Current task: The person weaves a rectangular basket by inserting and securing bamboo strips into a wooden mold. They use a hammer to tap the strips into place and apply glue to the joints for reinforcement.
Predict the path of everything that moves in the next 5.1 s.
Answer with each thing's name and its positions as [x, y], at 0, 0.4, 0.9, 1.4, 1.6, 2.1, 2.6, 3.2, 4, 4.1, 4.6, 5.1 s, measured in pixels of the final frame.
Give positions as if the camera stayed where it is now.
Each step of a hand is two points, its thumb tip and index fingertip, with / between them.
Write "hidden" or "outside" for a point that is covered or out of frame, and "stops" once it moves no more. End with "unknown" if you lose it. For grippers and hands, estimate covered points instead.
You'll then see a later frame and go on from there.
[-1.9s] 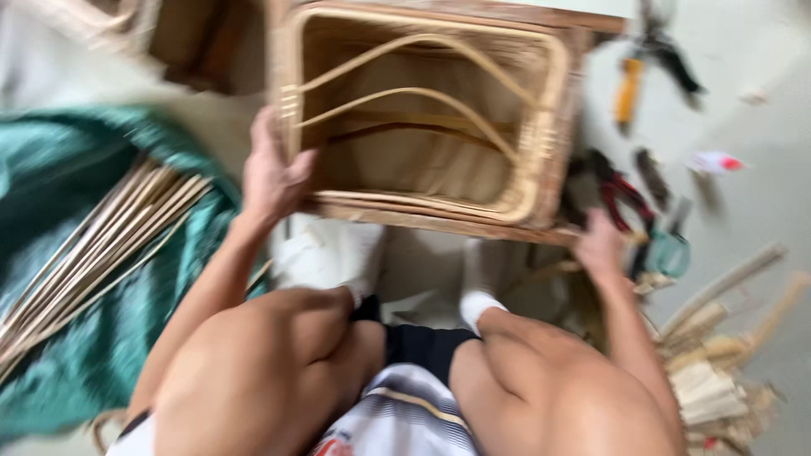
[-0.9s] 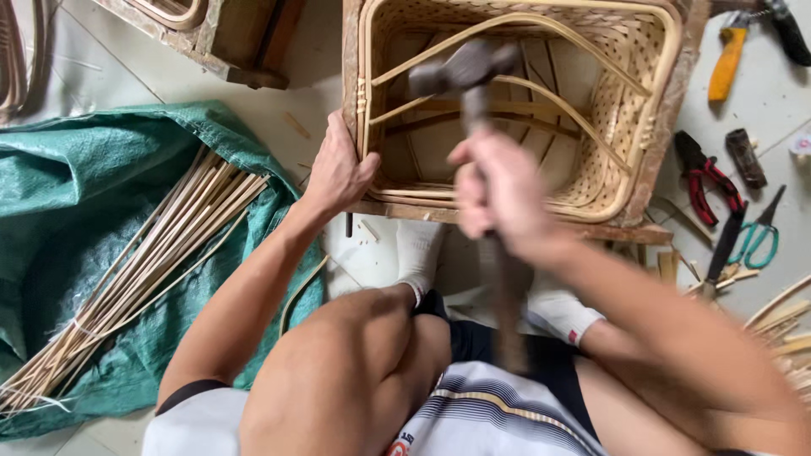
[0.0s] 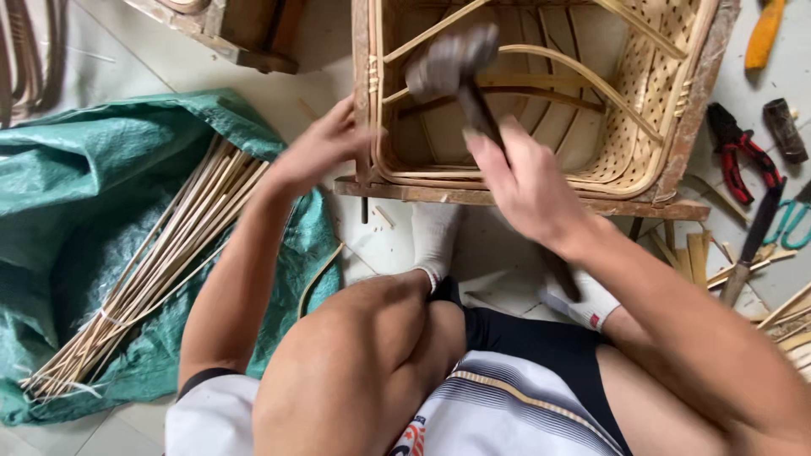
hammer with dark handle: [488, 133] [402, 202] [775, 209] [725, 249] [667, 278] [622, 269] stops
bamboo strip: hidden hidden hidden hidden hidden hidden outside [681, 64] [645, 82] [649, 80] [645, 91] [623, 45]
left hand: [364, 132]/[358, 101] [301, 133]/[324, 123] [505, 216]/[527, 162] [496, 214]/[513, 173] [495, 207]/[520, 159] [499, 210]/[515, 157] [485, 208]/[507, 168] [502, 200]/[513, 174] outside outside outside outside
right hand: [466, 151]/[467, 156] [400, 219]/[415, 206] [750, 227]/[751, 202] [692, 256]/[702, 249] [651, 279]/[671, 272] [674, 216]/[681, 206] outside outside [661, 7]/outside outside outside [743, 12]/outside

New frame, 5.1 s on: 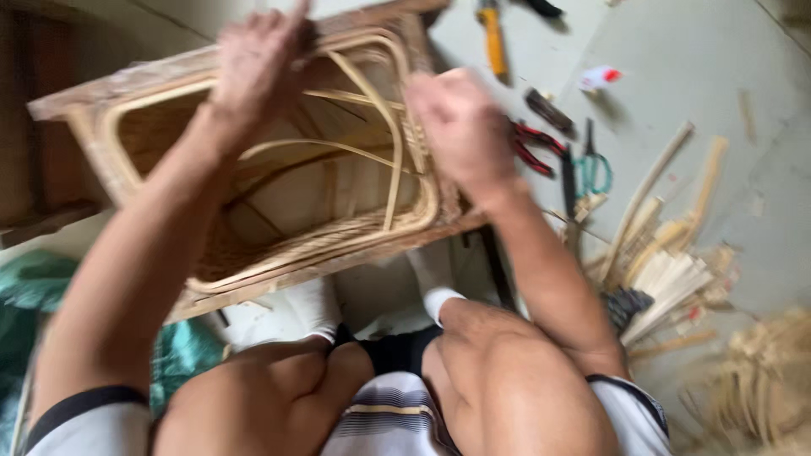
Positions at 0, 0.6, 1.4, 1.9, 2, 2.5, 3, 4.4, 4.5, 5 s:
red and black pliers: [530, 142] [510, 139] [408, 198] [296, 174] [287, 169] [254, 194] [221, 175] [465, 139] [487, 147] [441, 165]
left hand: [309, 64]/outside [297, 45]/[287, 36] [335, 55]/[303, 39] [303, 61]/[296, 42] [306, 62]/[294, 41] [311, 53]/[303, 38] [304, 55]/[301, 40] [254, 53]/[255, 38] [256, 53]/[260, 37] [285, 81]/[232, 42]
right hand: [427, 89]/[424, 78] [518, 164]/[532, 134] [443, 219]/[414, 198] [344, 182]/[330, 168] [341, 176]/[330, 163] [349, 193]/[338, 180] [328, 165]/[320, 150] [491, 142]/[508, 144] [501, 156]/[518, 157] [532, 203]/[544, 199]

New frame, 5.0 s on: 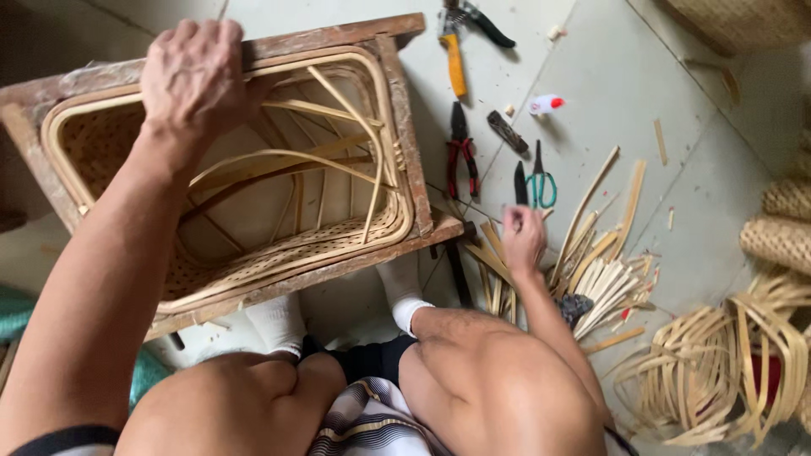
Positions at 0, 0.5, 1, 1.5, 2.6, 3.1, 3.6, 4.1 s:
hammer with dark handle: [456, 266] [458, 261] [482, 262] [377, 93] [359, 66] [368, 94] [111, 106] [85, 114]
left hand: [274, 80]/[222, 36] [233, 62]/[224, 32] [226, 48]/[220, 33] [222, 47]/[219, 37] [224, 51]/[200, 32] [246, 34]/[235, 16] [159, 248]/[57, 228] [155, 240]/[84, 211]
right hand: [498, 211]/[509, 207] [449, 247]/[465, 240] [480, 264]/[486, 264] [377, 106]/[375, 77] [351, 80]/[347, 59] [351, 94]/[358, 94] [128, 125]/[122, 113] [97, 128]/[93, 104]

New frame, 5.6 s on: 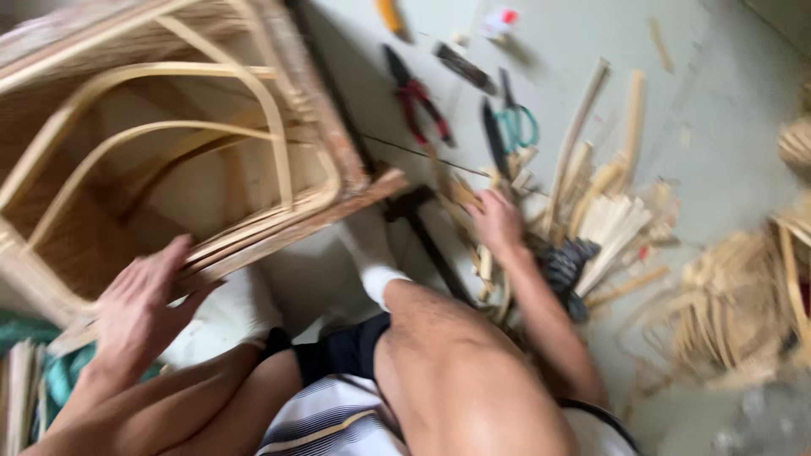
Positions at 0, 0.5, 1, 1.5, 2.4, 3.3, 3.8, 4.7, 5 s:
bamboo strip: [463, 194] [384, 155] [223, 98] [228, 111] [202, 106] stops
bamboo strip: hidden hidden hidden hidden hidden hidden [499, 198] [147, 102] [162, 109]
left hand: [211, 285]/[187, 239] [221, 270]/[204, 227] [229, 264]/[225, 223] [114, 56]/outside [169, 286]/[155, 242] [201, 282]/[194, 238] [211, 278]/[191, 240] [209, 273]/[192, 238] [111, 181]/[92, 140]
right hand: [469, 208]/[478, 198] [380, 63]/outside [185, 36]/outside [173, 54]/[162, 21] [435, 177]/[444, 177] [469, 240]/[471, 242] [498, 205]/[519, 208] [118, 59]/[94, 3] [110, 57]/[95, 14]

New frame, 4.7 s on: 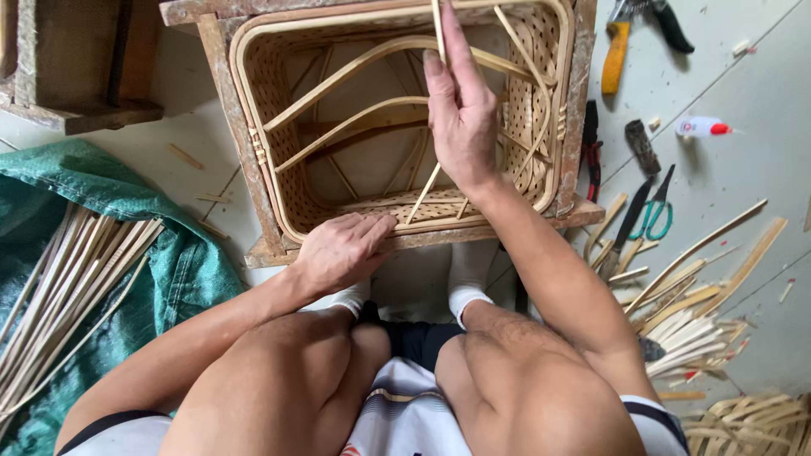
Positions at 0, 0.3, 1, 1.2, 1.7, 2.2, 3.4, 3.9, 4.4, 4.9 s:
bamboo strip: [444, 114] [440, 118] [438, 147] [436, 139] stops
bamboo strip: hidden hidden hidden hidden [690, 230] [360, 142] [378, 151] [351, 135] stops
bamboo strip: hidden hidden hidden hidden [565, 276] [565, 276] [565, 276] [565, 276] [596, 231] [528, 144]
left hand: [383, 254]/[388, 221] [366, 158]/[378, 124] [373, 70]/[395, 39] [316, 186]/[331, 155] [336, 267]/[339, 227] [332, 266]/[328, 237] [290, 71]/[328, 45] [278, 242]/[283, 206] [314, 266]/[320, 240] [325, 261]/[317, 233]
right hand: [437, 71]/[446, 22] [424, 63]/[425, 22] [411, 161]/[425, 105] [629, 185]/[629, 174] [722, 180]/[751, 166] [344, 66]/[347, 19] [353, 95]/[344, 59] [625, 217]/[621, 214] [594, 239]/[599, 234] [503, 85]/[539, 31]

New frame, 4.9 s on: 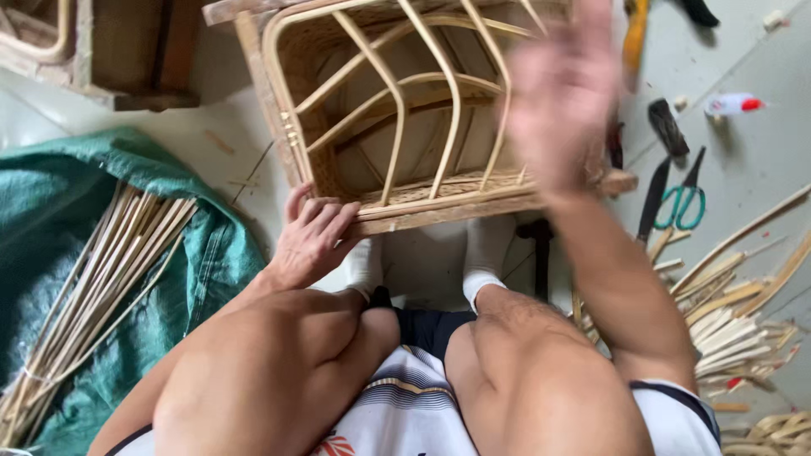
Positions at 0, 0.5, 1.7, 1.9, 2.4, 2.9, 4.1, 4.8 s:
hammer with dark handle: [542, 256] [542, 256] [542, 256] [542, 256] [542, 256] [567, 267] [462, 253] [491, 84]
bamboo strip: [564, 101] [372, 108] [409, 122] [410, 128] [366, 124] stops
left hand: [362, 236]/[358, 205] [365, 245]/[354, 211] [343, 46]/[372, 22] [344, 47]/[374, 24] [368, 258]/[380, 222] [361, 299]/[378, 247] [288, 175]/[284, 153] outside
right hand: [542, 52]/outside [360, 45]/[364, 0] [376, 68]/[380, 33] [377, 71]/[383, 38] [578, 345]/[575, 316] [552, 278]/[568, 269] [454, 264]/[440, 235] [449, 69]/[440, 62]

